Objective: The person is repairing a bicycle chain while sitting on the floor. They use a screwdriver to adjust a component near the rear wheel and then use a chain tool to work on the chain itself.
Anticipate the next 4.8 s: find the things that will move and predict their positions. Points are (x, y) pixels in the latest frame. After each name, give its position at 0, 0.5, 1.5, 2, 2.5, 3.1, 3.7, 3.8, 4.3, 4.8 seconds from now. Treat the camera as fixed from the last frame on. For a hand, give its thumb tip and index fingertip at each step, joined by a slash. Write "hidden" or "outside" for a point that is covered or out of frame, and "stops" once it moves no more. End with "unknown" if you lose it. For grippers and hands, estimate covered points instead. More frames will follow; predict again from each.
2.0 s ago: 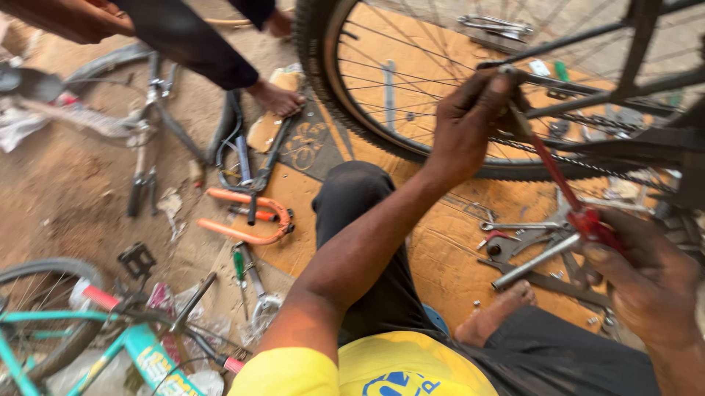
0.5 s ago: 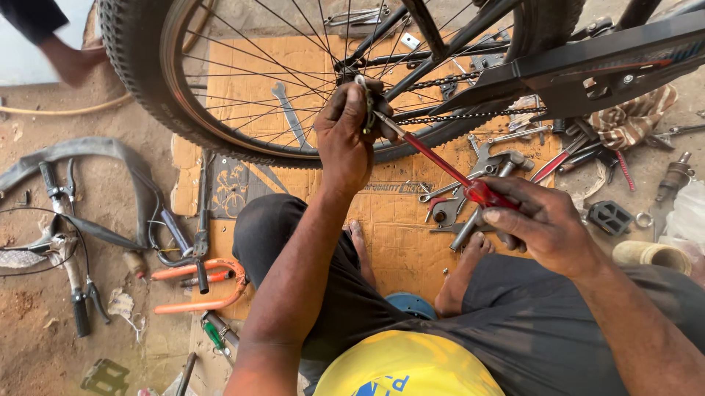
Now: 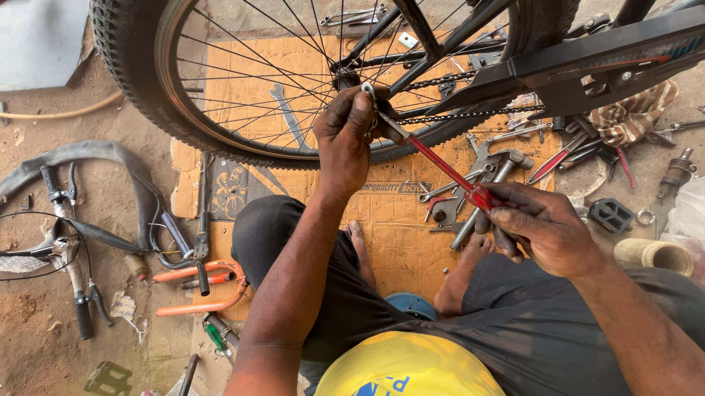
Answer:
red-handled screwdriver: (460, 183) (471, 181) (463, 186) (463, 186) (465, 188) (464, 191) (473, 176) (480, 164) (476, 182) (477, 183)
small metal clamp bracket: (369, 101) (380, 101) (369, 101) (378, 102) (386, 106) (389, 110) (390, 101) (383, 92) (394, 91) (402, 99)
left hand: (361, 100)/(383, 93) (375, 104)/(394, 99) (361, 100)/(384, 93) (372, 105)/(391, 97) (383, 111)/(397, 108) (390, 105)/(399, 107) (388, 102)/(400, 103) (381, 98)/(395, 90) (391, 100)/(402, 85) (398, 108)/(408, 93)
right hand: (504, 214)/(481, 195) (488, 216)/(501, 182) (507, 216)/(479, 201) (506, 217)/(484, 199) (499, 221)/(484, 199) (475, 221)/(494, 189) (501, 197)/(507, 173) (486, 209)/(508, 172) (497, 221)/(506, 186) (499, 221)/(510, 189)

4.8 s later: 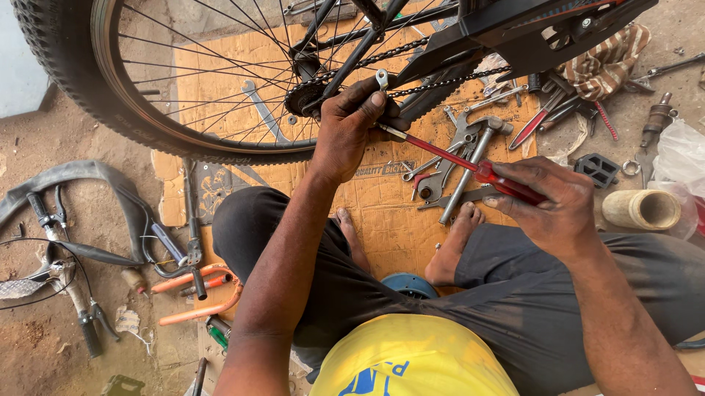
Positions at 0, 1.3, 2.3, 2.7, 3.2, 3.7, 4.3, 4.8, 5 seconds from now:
red-handled screwdriver: (467, 165) (482, 165) (471, 164) (446, 156) (437, 179) (428, 201) stops
small metal clamp bracket: (382, 86) (383, 81) (370, 85) (403, 100) (406, 113) (421, 124) (428, 126) stops
left hand: (379, 96)/(389, 80) (381, 95)/(393, 77) (370, 95)/(379, 82) (402, 111)/(408, 97) (412, 121)/(411, 112) (428, 134)/(430, 128) stops
right hand: (492, 201)/(499, 167) (505, 191)/(506, 173) (496, 188)/(509, 162) (450, 169)/(456, 155) (433, 145)/(437, 147) (444, 145)/(440, 141) (446, 151)/(444, 147) (444, 157)/(450, 145) (446, 147)/(443, 146)

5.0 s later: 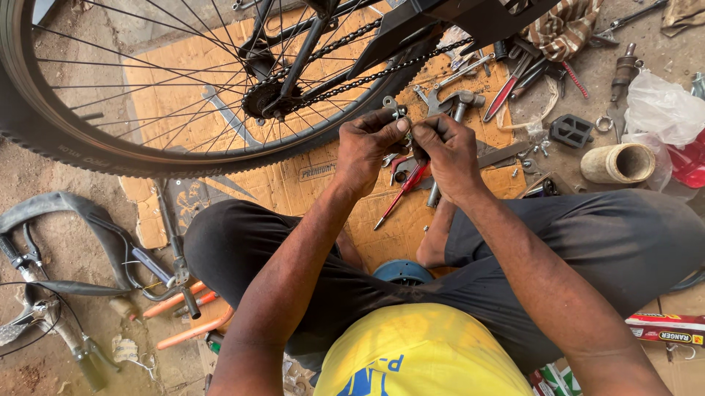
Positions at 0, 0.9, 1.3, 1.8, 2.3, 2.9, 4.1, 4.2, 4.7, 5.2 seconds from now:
small metal clamp bracket: (398, 113) (396, 114) (397, 114) (396, 115) (396, 116) (392, 117) (353, 69) (351, 73) (364, 73) (364, 78)
left hand: (402, 123)/(402, 115) (402, 123)/(400, 115) (402, 124)/(401, 116) (403, 124)/(402, 118) (402, 126)/(400, 118) (396, 122)/(398, 119) (337, 78)/(342, 58) (332, 75)/(337, 60) (357, 79)/(355, 58) (359, 76)/(349, 49)
right hand: (416, 131)/(414, 131) (417, 136)/(420, 122) (417, 134)/(420, 124) (419, 135)/(422, 123) (413, 130)/(409, 135) (408, 133)/(407, 129) (366, 84)/(369, 74) (367, 87)/(369, 78) (376, 81)/(372, 78) (379, 73)/(373, 71)

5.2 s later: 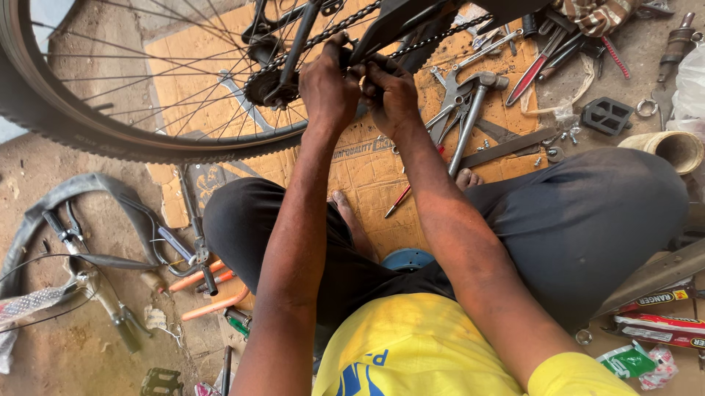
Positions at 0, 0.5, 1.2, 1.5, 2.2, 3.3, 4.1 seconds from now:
small metal clamp bracket: (356, 68) (355, 66) (363, 69) (373, 61) (369, 65) (361, 68) (352, 74)
left hand: (351, 66)/(339, 39) (349, 67)/(343, 35) (354, 84)/(354, 51) (361, 77)/(358, 49) (358, 75)/(356, 40) (352, 80)/(349, 49) (358, 71)/(347, 53)
right hand: (371, 63)/(365, 60) (366, 60)/(362, 58) (371, 71)/(371, 61) (379, 73)/(378, 68) (377, 70)/(377, 64) (373, 76)/(372, 62) (367, 83)/(360, 84)

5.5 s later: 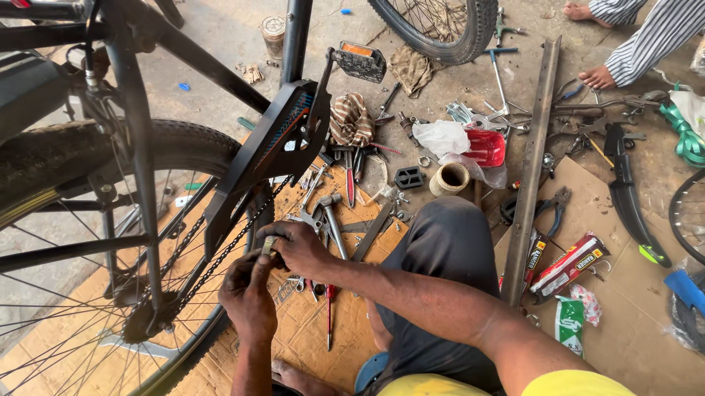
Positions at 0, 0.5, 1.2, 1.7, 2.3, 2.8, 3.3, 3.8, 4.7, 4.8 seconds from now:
small metal clamp bracket: (269, 246) (269, 244) (263, 232) (286, 218) (266, 236) (264, 246) (262, 248) (264, 251) (253, 251) (254, 249)
left hand: (265, 259)/(263, 252) (267, 258)/(262, 241) (265, 244)/(256, 232) (287, 231)/(278, 212) (260, 245)/(259, 232) (255, 250)/(257, 243) (255, 252)/(259, 249) (252, 254)/(255, 252) (256, 260)/(251, 257) (257, 259)/(252, 258)
right hand: (276, 241)/(261, 239) (272, 232)/(262, 226) (279, 227)/(274, 217) (290, 222)/(282, 220) (271, 240)/(269, 226) (272, 250)/(270, 235) (271, 250)/(269, 234) (274, 254)/(271, 238) (263, 251)/(262, 242) (265, 246)/(265, 241)

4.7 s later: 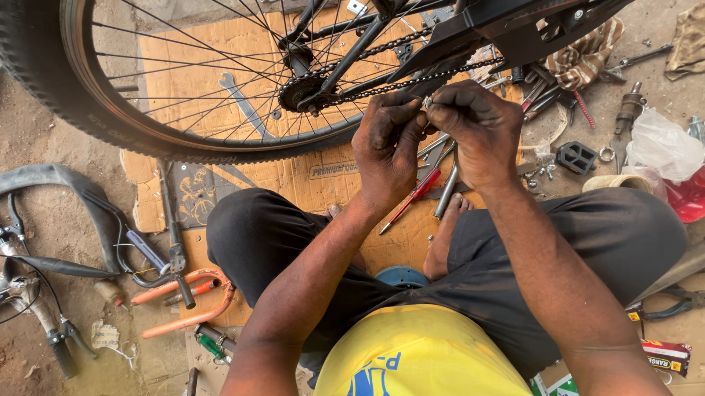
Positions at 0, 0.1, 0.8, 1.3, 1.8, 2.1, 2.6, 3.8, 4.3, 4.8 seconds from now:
small metal clamp bracket: (426, 105) (430, 104) (437, 112) (424, 104) (425, 108) (433, 103) (439, 117) (440, 120) (437, 111) (441, 113)
left hand: (424, 116)/(421, 110) (427, 116)/(422, 111) (434, 121)/(432, 114) (420, 114)/(417, 106) (421, 117)/(422, 109) (426, 119)/(426, 111) (436, 125)/(432, 116) (436, 129)/(433, 125) (431, 123)/(429, 116) (437, 124)/(435, 120)
right hand: (435, 112)/(439, 102) (441, 108)/(442, 103) (451, 96)/(449, 113) (426, 104)/(428, 113) (429, 94)/(443, 110) (439, 96)/(436, 76) (451, 111)/(455, 89) (450, 100)/(447, 75) (452, 94)/(443, 81) (456, 106)/(454, 83)

